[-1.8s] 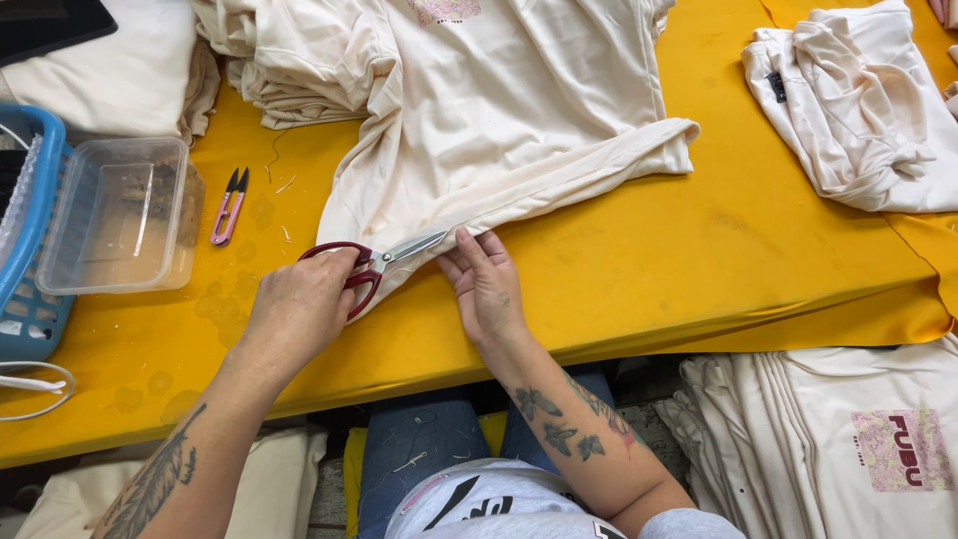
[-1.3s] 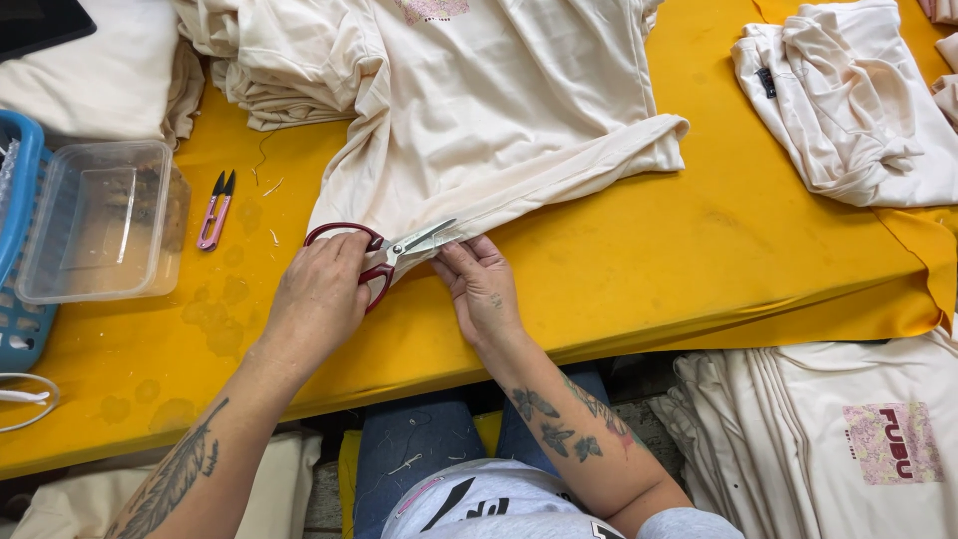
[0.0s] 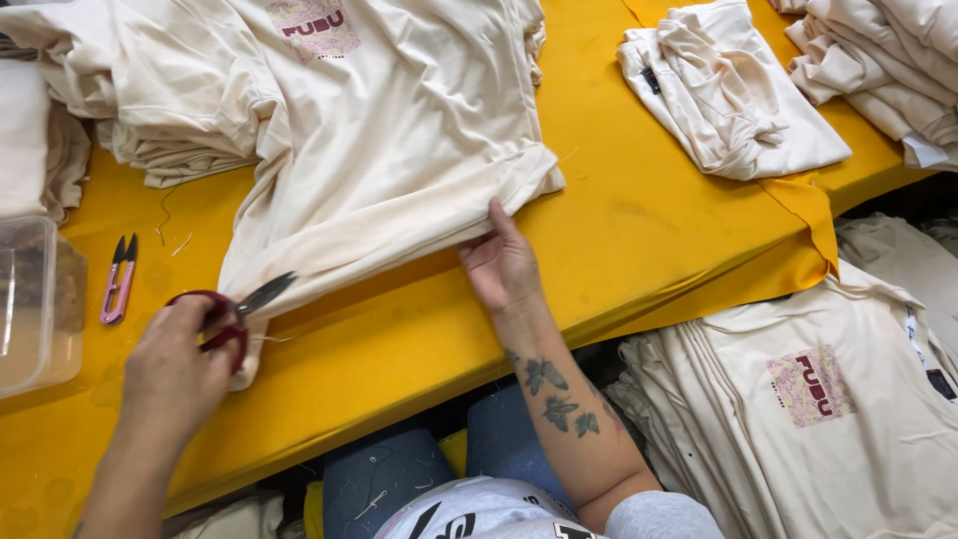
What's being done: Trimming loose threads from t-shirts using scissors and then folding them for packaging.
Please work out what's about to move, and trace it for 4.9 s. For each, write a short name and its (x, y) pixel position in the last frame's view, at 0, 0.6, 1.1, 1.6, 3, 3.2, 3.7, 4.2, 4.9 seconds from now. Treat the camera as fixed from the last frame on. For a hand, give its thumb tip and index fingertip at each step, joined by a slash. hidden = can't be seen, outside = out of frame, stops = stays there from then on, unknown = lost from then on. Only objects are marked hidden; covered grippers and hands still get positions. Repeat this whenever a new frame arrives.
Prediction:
red-handled scissors: (233, 313) (164, 285) (382, 307) (298, 302) (304, 309) (308, 310) (307, 314) (292, 309) (296, 303)
cream FUBU t-shirt: (392, 135) (375, 128) (348, 168) (336, 163) stops
left hand: (232, 342)/(222, 312) (168, 311)/(147, 292) (380, 326)/(372, 299) (292, 350)/(282, 302) (283, 355)/(284, 303) (285, 353)/(287, 302) (283, 354)/(288, 305) (273, 350)/(276, 304) (271, 339)/(267, 292)
right hand: (493, 200)/(485, 188) (545, 182)/(514, 170) (421, 283)/(410, 267) (387, 263)/(380, 251) (383, 265)/(381, 249) stops

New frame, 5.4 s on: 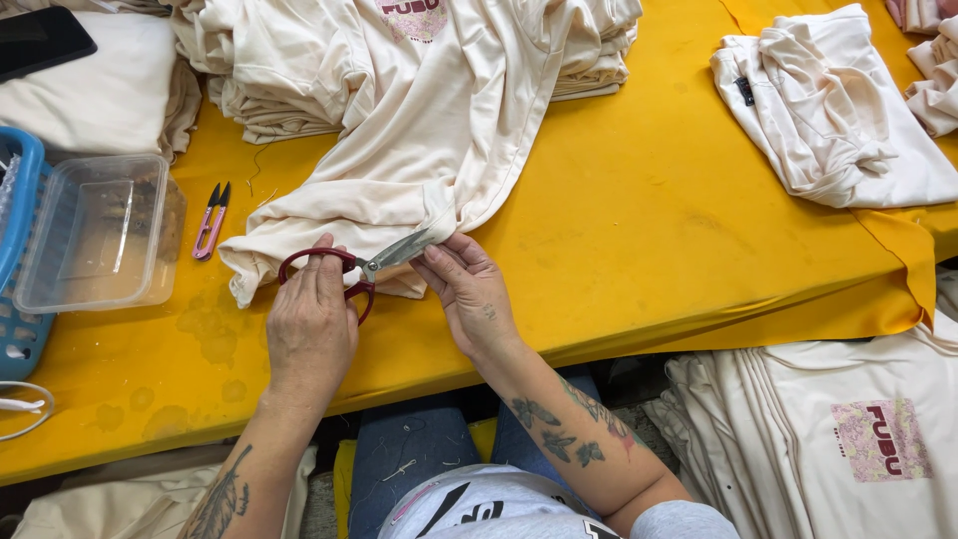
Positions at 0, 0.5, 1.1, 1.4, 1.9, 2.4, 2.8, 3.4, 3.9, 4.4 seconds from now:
red-handled scissors: (364, 268) (353, 284) (284, 303) (239, 329) (246, 352) (307, 294) (293, 264) (279, 287) (281, 284) (283, 295)
cream FUBU t-shirt: (419, 142) (416, 148) (424, 189) (409, 192) (400, 177) (465, 119) (459, 164) (461, 171) (456, 172) (455, 183)
left hand: (336, 300)/(338, 253) (368, 304)/(359, 279) (303, 318)/(288, 294) (279, 326)/(255, 312) (307, 338)/(284, 338) (368, 346)/(351, 322) (321, 302)/(311, 277) (314, 326)/(307, 298) (310, 321)/(304, 301) (316, 326)/(309, 311)
right hand: (429, 250)/(433, 231) (441, 298)/(436, 270) (559, 305)/(554, 275) (372, 229)/(372, 213) (290, 273)/(312, 271) unknown

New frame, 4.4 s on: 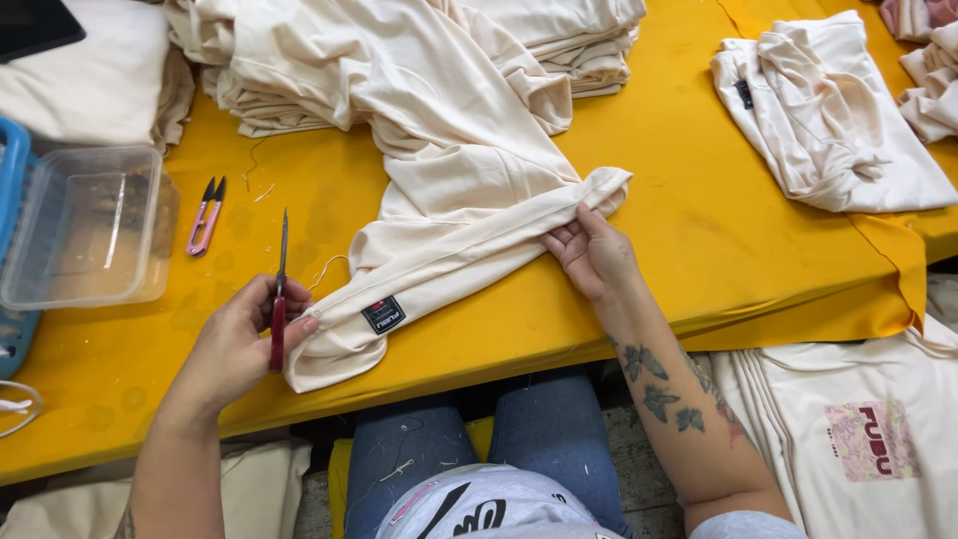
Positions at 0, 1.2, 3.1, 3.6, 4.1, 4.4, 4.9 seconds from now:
red-handled scissors: (280, 292) (354, 296) hidden hidden (461, 296) (469, 323) (208, 243)
cream FUBU t-shirt: (457, 180) (462, 169) (468, 133) (460, 145) (467, 133) (537, 148) (446, 190)
left hand: (314, 324)/(306, 308) (336, 328)/(334, 297) unknown
right hand: (580, 203)/(564, 194) (464, 262)/(464, 248) (477, 247)/(481, 235) (513, 223)/(507, 217) (686, 189)/(637, 186) (822, 239)/(795, 203) (625, 247)/(620, 245)

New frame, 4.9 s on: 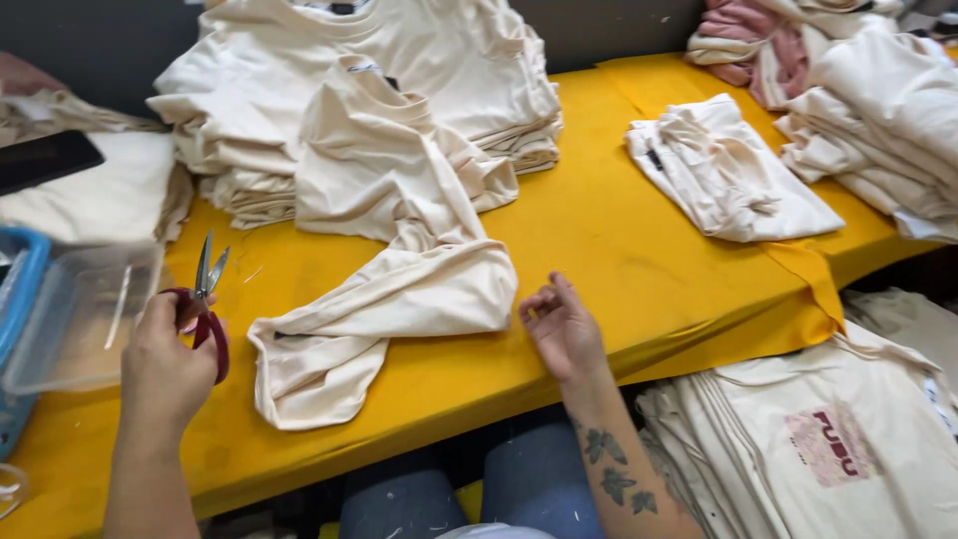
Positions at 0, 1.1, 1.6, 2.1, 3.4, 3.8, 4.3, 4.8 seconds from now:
red-handled scissors: (199, 304) (370, 406) (213, 341) (344, 377) (304, 344) (290, 357) (289, 375) (217, 379)
cream FUBU t-shirt: (404, 247) (409, 238) (376, 255) (379, 248) (376, 236) (377, 230) (374, 230) (535, 252)
left hand: (219, 324)/(197, 306) (346, 423)/(358, 398) (198, 360)/(182, 346) (325, 409)/(316, 376) (305, 373)/(285, 351) (273, 401)/(263, 374) (258, 423)/(251, 385) (217, 405)/(183, 383)
right hand: (559, 280)/(554, 279) (506, 253)/(496, 257) (464, 300)/(452, 294) (393, 315)/(389, 318) (341, 341)/(342, 313) (336, 328)/(332, 313) (324, 351)/(325, 329) (674, 217)/(675, 202)

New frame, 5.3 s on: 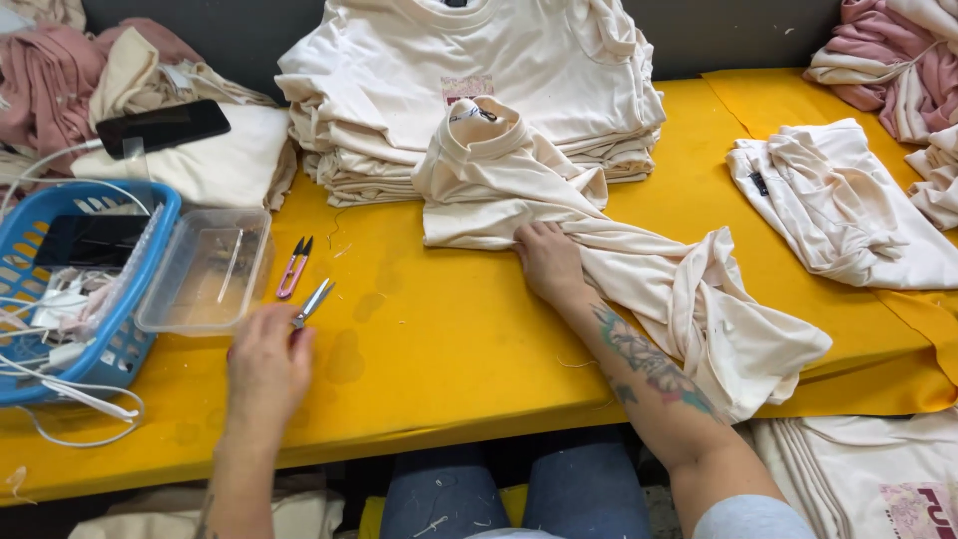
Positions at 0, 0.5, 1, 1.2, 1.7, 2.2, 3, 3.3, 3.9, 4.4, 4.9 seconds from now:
red-handled scissors: (296, 322) (281, 326) (281, 326) (281, 326) (281, 326) (281, 326) (413, 288) (417, 280) (422, 292) stops
cream FUBU t-shirt: (614, 255) (593, 258) (597, 267) (593, 263) (585, 262) (547, 250) (589, 259) (593, 261) stops
left hand: (315, 334)/(305, 315) (466, 290)/(473, 268) (422, 297)/(417, 269) (426, 274)/(421, 240) (453, 275)/(443, 251) (324, 323)/(313, 300) (433, 312)/(421, 292) (434, 303)/(425, 281) (421, 330)/(422, 281) (422, 323)/(428, 275) (413, 323)/(422, 284)
right hand: (509, 250)/(514, 241) (550, 278)/(542, 255) (545, 276)/(538, 283) (507, 325)/(509, 320) (535, 233)/(514, 234) (511, 262)/(509, 247) (506, 264)/(506, 251) (507, 263)/(504, 247) (490, 274)/(491, 258) stops

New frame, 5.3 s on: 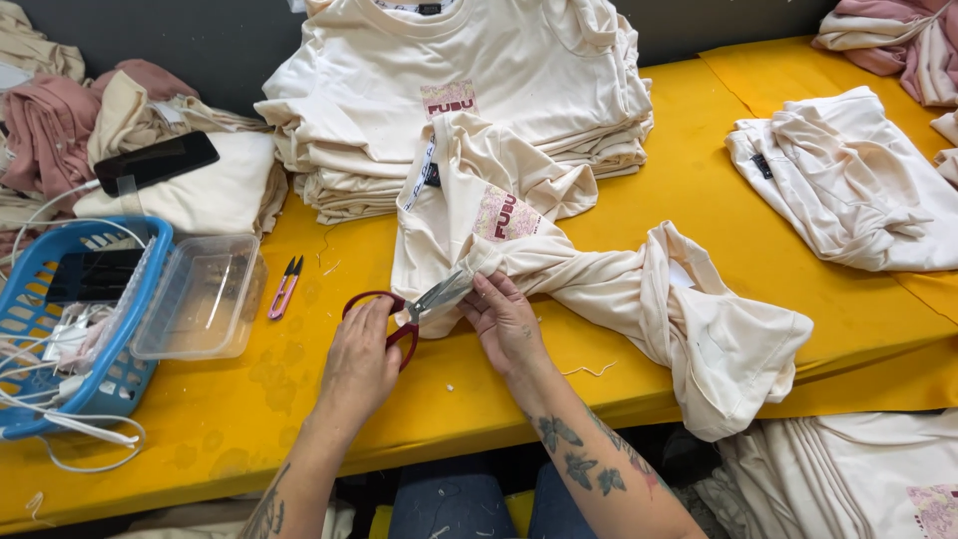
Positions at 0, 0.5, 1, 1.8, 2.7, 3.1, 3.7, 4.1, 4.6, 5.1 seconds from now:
red-handled scissors: (407, 311) (415, 297) (416, 302) (386, 292) (319, 319) (323, 320) (323, 320) (323, 320) (321, 323) (389, 330)
cream FUBU t-shirt: (576, 271) (576, 268) (578, 267) (578, 266) (534, 280) (526, 312) (552, 305) (555, 315) (544, 317) (543, 324)
left hand: (387, 343)/(391, 297) (397, 329)/(402, 285) (398, 336)/(403, 296) (384, 321)/(373, 289) (350, 333)/(343, 310) (425, 321)/(406, 311) (453, 300)/(451, 295) (406, 294)/(408, 279) (318, 352)/(303, 334) (377, 361)/(372, 319)
right hand: (478, 276)/(477, 267) (474, 281)/(477, 269) (473, 280)/(476, 271) (469, 282)/(469, 274) (451, 188)/(455, 189) (447, 285)/(417, 253) (552, 233)/(525, 233) (505, 275)/(513, 240) (494, 284)/(498, 251) (466, 303)/(475, 277)

